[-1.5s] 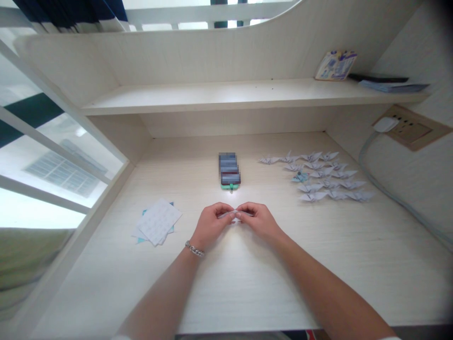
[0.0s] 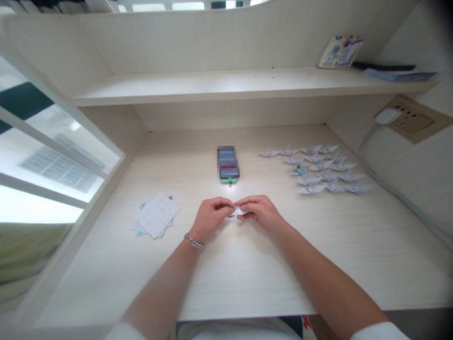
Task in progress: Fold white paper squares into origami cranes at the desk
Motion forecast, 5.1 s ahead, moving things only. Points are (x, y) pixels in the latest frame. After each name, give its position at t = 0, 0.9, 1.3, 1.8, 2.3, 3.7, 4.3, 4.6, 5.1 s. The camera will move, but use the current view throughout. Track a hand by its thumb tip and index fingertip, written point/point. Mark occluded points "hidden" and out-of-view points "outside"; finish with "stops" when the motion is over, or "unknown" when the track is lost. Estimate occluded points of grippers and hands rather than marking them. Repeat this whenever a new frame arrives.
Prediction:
left hand: (233, 209)/(235, 209) (234, 208)/(235, 206) (234, 207)/(235, 206) (234, 208)/(233, 205) (232, 207)/(232, 200) (232, 209)/(231, 203) (228, 201)/(230, 197) (234, 210)/(233, 203) (232, 209)/(228, 203)

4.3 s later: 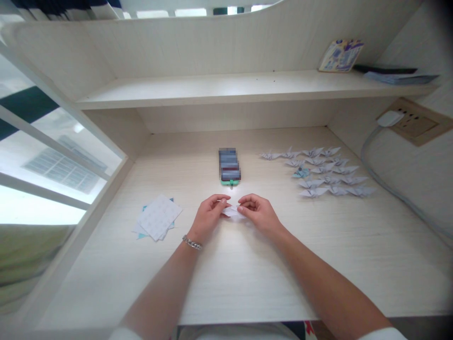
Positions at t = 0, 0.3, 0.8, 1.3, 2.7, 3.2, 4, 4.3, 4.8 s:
partly folded white paper crane: (233, 211) (235, 212) (236, 213) (235, 216) (236, 209) (236, 199) (234, 209) (235, 211) (236, 214)
left hand: (229, 203)/(231, 199) (236, 212)/(234, 205) (233, 210)/(230, 204) (236, 214)/(235, 209) (231, 208)/(231, 204) (235, 208)/(238, 201) (236, 211)/(236, 208) stops
right hand: (239, 209)/(239, 204) (238, 211)/(237, 206) (245, 213)/(238, 205) (239, 215)/(237, 207) (246, 204)/(243, 200) (238, 204)/(230, 201) (237, 211)/(236, 211) stops

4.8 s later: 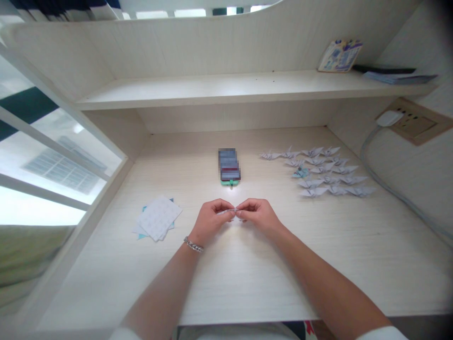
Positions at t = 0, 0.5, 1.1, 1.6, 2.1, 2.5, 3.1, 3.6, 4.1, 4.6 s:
left hand: (235, 214)/(235, 212) (234, 213)/(234, 211) (234, 213)/(234, 210) (233, 210)/(234, 203) (231, 207)/(234, 201) (233, 210)/(230, 204) (233, 209)/(230, 205) (233, 211)/(234, 202) (235, 213)/(236, 211) (233, 210)/(236, 211)

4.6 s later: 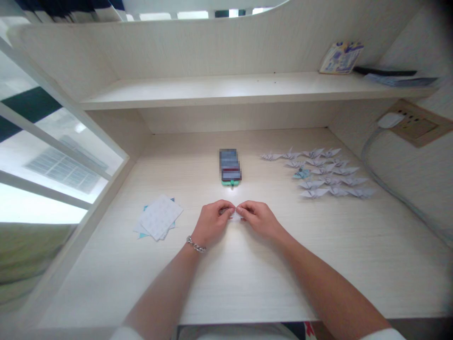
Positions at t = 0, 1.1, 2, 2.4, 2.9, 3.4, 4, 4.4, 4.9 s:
partly folded white paper crane: (236, 215) (236, 215) (236, 216) (235, 218) (239, 202) stops
left hand: (234, 211)/(236, 212) (230, 210)/(229, 202) (231, 212)/(233, 205) (229, 213)/(233, 205) (227, 203)/(224, 196) (236, 207)/(234, 205) (235, 206)/(234, 206) (236, 207)/(236, 207) (237, 208)/(238, 206)
right hand: (239, 210)/(236, 215) (245, 213)/(241, 215) (243, 214)/(239, 217) (241, 213)/(237, 210) (244, 203)/(240, 199) (242, 203)/(242, 201) (242, 204)/(239, 202) stops

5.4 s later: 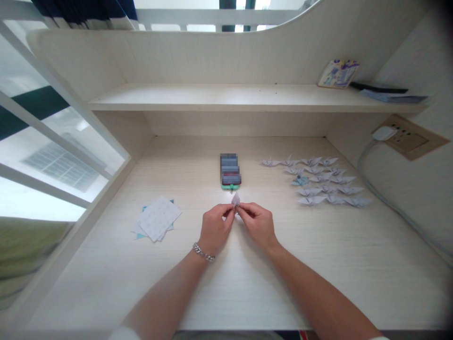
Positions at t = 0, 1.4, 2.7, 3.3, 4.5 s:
partly folded white paper crane: (236, 203) (237, 203) (233, 211) (234, 214) (234, 220)
right hand: (240, 209)/(235, 206) (240, 208)/(240, 205) (237, 210)/(238, 209) (237, 212)/(236, 211) (241, 216)/(238, 216)

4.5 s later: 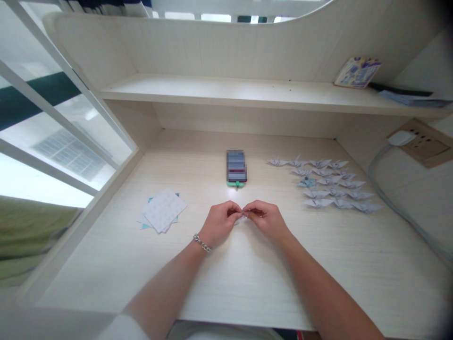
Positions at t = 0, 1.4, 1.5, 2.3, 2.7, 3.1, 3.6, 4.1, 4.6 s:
partly folded white paper crane: (240, 216) (241, 214) (241, 214) (239, 205) (242, 209) (243, 215) (241, 209) (242, 207) (242, 212)
left hand: (242, 214)/(244, 214) (242, 212)/(239, 209) (243, 212)/(239, 209) (241, 209)/(235, 199) (243, 210)/(237, 199) (244, 216)/(241, 204) (241, 211)/(235, 202) (243, 210)/(238, 206) (243, 213)/(242, 209)
right hand: (247, 213)/(243, 213) (247, 208)/(246, 204) (244, 211)/(246, 206) (247, 205)/(246, 209) (244, 207)/(244, 210) (244, 207)/(244, 209) (245, 207)/(246, 203) (246, 208)/(247, 205) (246, 213)/(244, 209)

